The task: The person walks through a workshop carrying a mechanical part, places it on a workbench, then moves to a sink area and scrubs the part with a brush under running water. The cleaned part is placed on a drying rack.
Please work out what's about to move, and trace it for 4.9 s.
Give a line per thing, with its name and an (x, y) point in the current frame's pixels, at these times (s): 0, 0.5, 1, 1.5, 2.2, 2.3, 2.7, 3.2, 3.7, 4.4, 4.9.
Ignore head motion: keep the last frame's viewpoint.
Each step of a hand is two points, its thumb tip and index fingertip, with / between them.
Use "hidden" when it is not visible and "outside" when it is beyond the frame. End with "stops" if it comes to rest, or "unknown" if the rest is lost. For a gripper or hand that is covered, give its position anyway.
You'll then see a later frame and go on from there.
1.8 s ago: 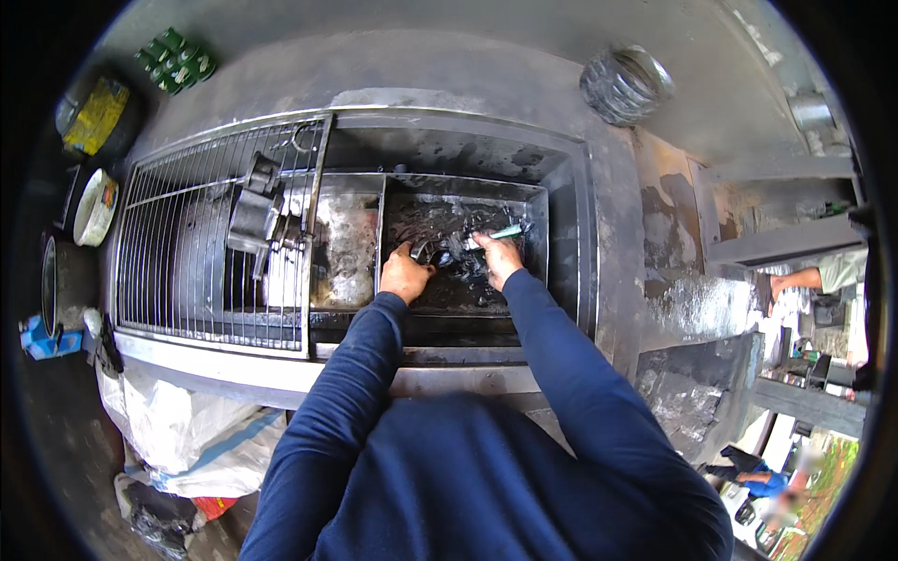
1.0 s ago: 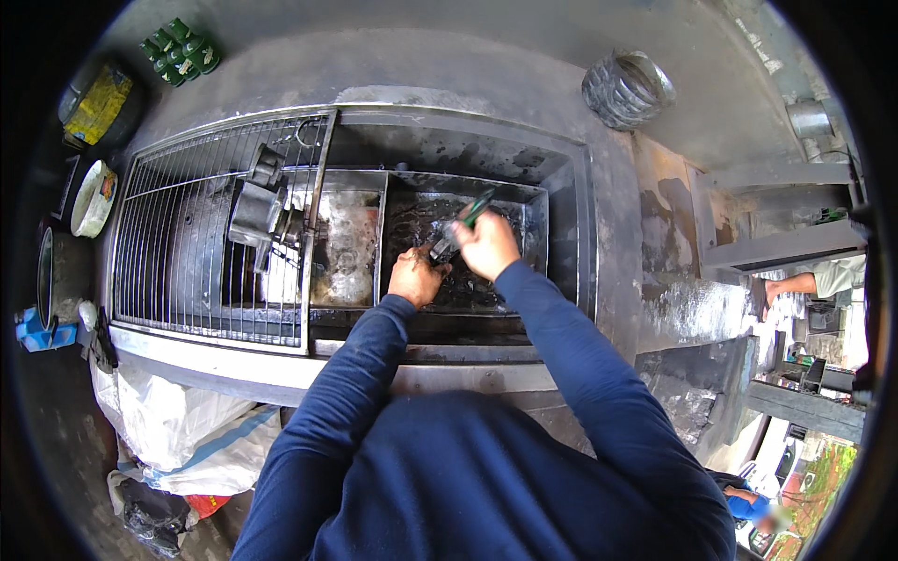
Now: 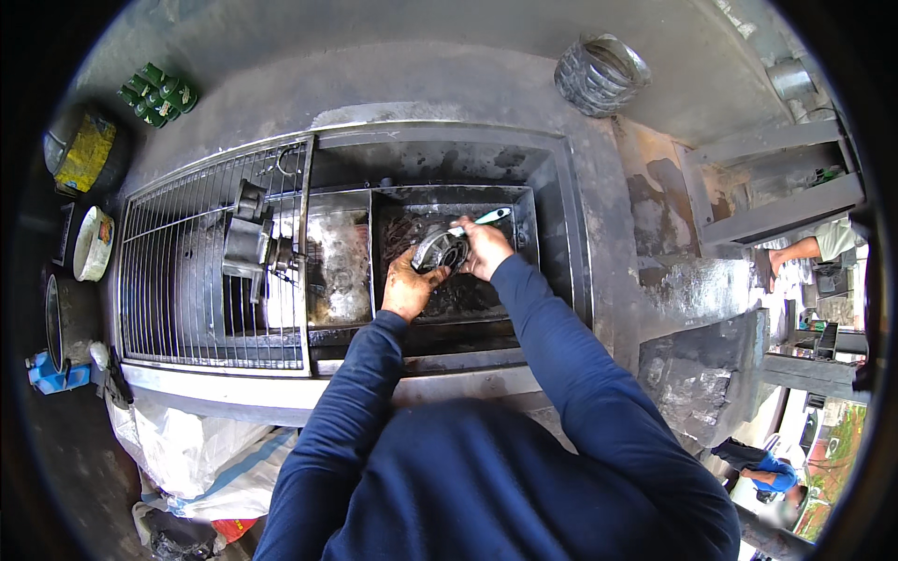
green-handled brush: (485, 220) (512, 237) (463, 227) (461, 225) (477, 220) (487, 221) (452, 238) (443, 250) (468, 228) (451, 240) (469, 232)
round metal end cover: (439, 252) (421, 256) (421, 254) (425, 255) (442, 259) (435, 260) (425, 263) (424, 260) (442, 261) (428, 260) (436, 261)
left hand: (444, 265)/(431, 251) (425, 273)/(414, 257) (429, 272)/(415, 253) (435, 277)/(423, 262) (447, 277)/(434, 249) (438, 279)/(424, 255) (437, 275)/(424, 260) (438, 268)/(426, 256) (445, 279)/(433, 253) (436, 276)/(419, 254) (440, 278)/(426, 261)
right hand: (459, 220)/(448, 227) (500, 225)/(495, 234) (441, 237)/(448, 241) (438, 233)/(444, 236) (456, 218)/(449, 222) (466, 220)/(459, 223) (438, 257)/(440, 254) (429, 263)/(432, 254) (449, 225)/(437, 226) (441, 247)/(447, 248) (460, 230)/(452, 236)

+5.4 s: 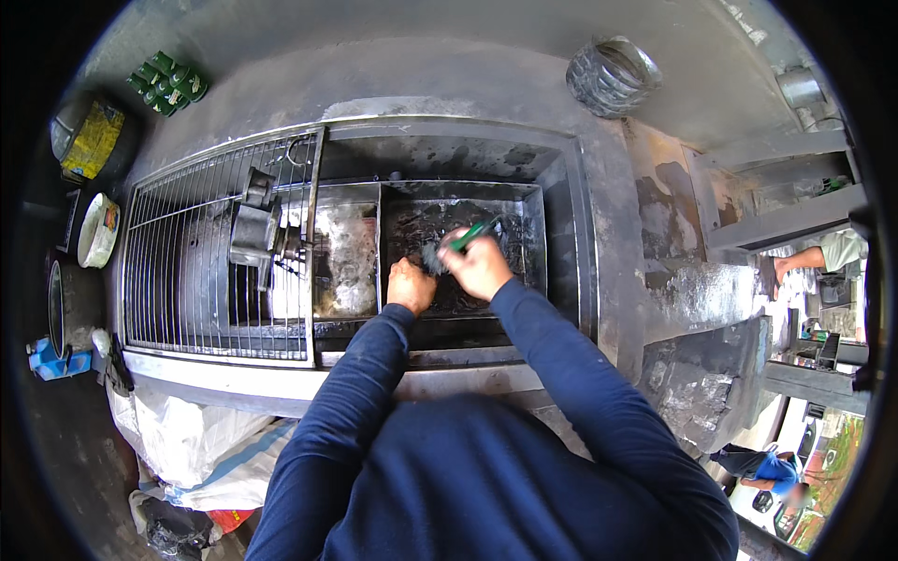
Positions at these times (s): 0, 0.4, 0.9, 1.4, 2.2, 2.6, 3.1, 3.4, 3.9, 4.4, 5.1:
green-handled brush: (463, 238) (455, 247) (504, 225) (512, 218) (505, 212) (447, 260) (448, 255) (468, 238) (506, 228) (524, 227) (453, 277)
round metal end cover: (429, 261) (428, 258) (437, 247) (430, 249) (440, 260) (432, 260) (435, 264) (441, 251) (452, 257) (423, 263) (424, 264)
left hand: (430, 268)/(420, 254) (441, 265)/(431, 250) (432, 265)/(413, 243) (432, 250)/(425, 248) (406, 241)/(421, 245) (411, 239)/(431, 241) (420, 241)/(436, 240) (419, 238)/(429, 242) (421, 237)/(435, 240) (390, 233)/(421, 234) (412, 233)/(436, 241)
right hand: (445, 248)/(446, 246) (447, 245)/(448, 244) (480, 230)/(483, 237) (486, 219)/(488, 227) (485, 212)/(489, 219) (448, 261)/(449, 257) (444, 258)/(446, 251) (454, 247)/(458, 249) (484, 226)/(473, 227) (511, 222)/(506, 224) (435, 284)/(438, 280)

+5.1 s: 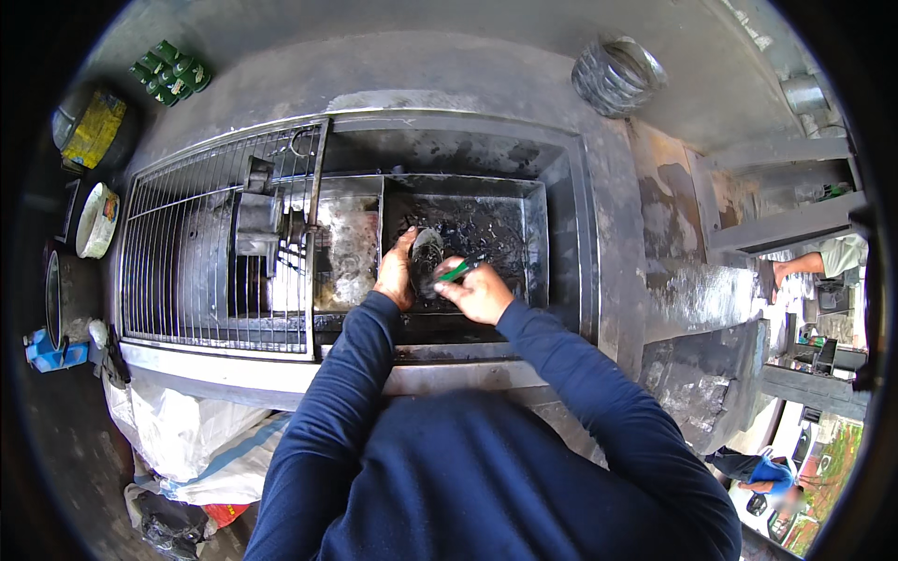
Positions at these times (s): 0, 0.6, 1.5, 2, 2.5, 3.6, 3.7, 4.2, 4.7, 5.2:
green-handled brush: (455, 272) (515, 226) (491, 231) (476, 234) (455, 255) (446, 259) (447, 239) (479, 228) (488, 220) (518, 259)
round metal end cover: (425, 258) (416, 262) (422, 268) (415, 255) (419, 256) (414, 244) (426, 253) (425, 216) (414, 226) (360, 128)
left hand: (414, 227)/(438, 236) (403, 230)/(421, 234) (416, 232)/(434, 243) (401, 227)/(423, 230) (404, 228)/(431, 227) (396, 219)/(421, 219) (408, 217)/(432, 219) (414, 198)/(430, 185) (397, 190)/(424, 193) (351, 104)/(361, 104)
right hand: (437, 278)/(439, 274) (492, 226)/(493, 235) (430, 283)/(423, 269) (462, 238)/(461, 246) (434, 267)/(438, 264) (428, 267)/(432, 259) (439, 251)/(442, 238) (437, 248)/(437, 249) (470, 229)/(476, 219) (496, 264)/(499, 261)

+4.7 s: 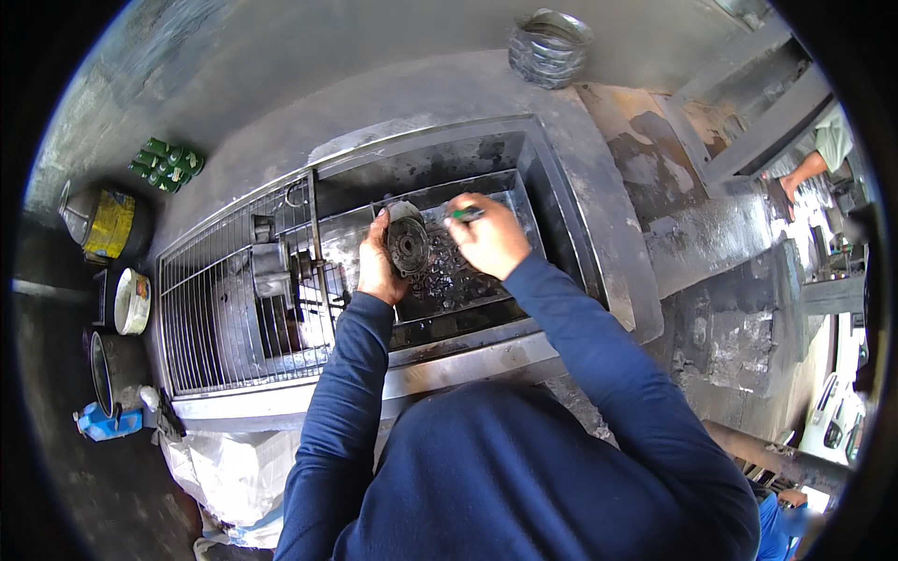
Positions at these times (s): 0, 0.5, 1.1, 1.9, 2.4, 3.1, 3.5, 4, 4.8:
green-handled brush: (464, 215) (506, 243) (510, 255) (495, 239) (502, 240) (502, 228) (508, 224) (467, 233) (481, 233)
round metal end cover: (406, 240) (336, 170) (268, 222) (248, 220) stops
flanged metal motor housing: (269, 262) (269, 262) (269, 262) (281, 264) (254, 263) (228, 302) (232, 309) stops
dark motor part with long bolts: (305, 265) (305, 265) (305, 265) (305, 265) (305, 265) (305, 265) (356, 269) (442, 277) (454, 269)
left hand: (380, 212)/(406, 209) (321, 152)/(331, 150) (248, 209)/(251, 212) (324, 263)/(319, 243) (291, 273)/(286, 247) (239, 298)/(208, 294) (339, 254)/(331, 245) (416, 254)/(430, 254) (431, 251)/(441, 254)
right hand: (450, 226)/(454, 217) (488, 254)/(491, 251) (491, 264)/(493, 260) (480, 251)/(482, 246) (484, 254)/(484, 248) (487, 238)/(488, 235) (496, 233)/(500, 234) (446, 241)/(446, 244) (462, 244)/(463, 247)

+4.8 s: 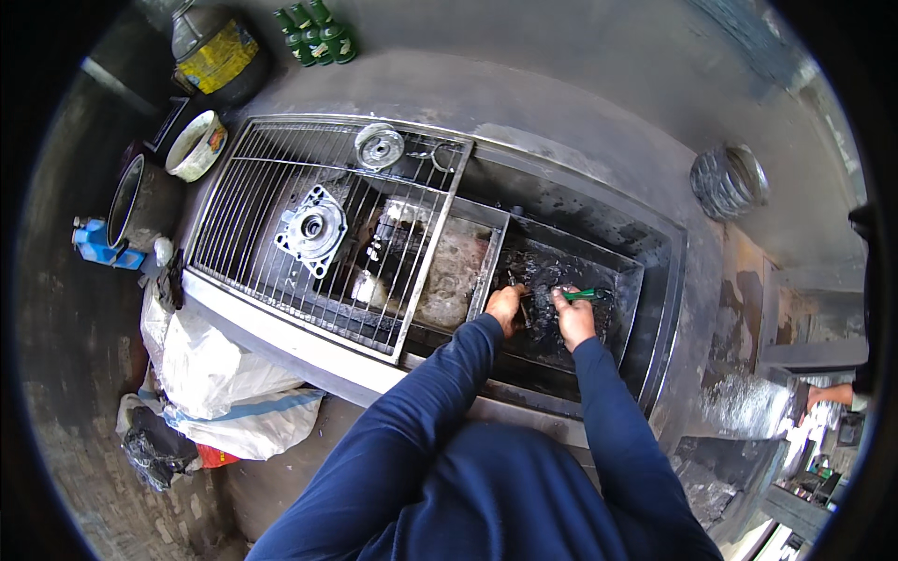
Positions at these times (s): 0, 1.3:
dark motor part with long bolts: (525, 303) (526, 334)
left hand: (526, 282)/(532, 290) (519, 308)/(529, 312)

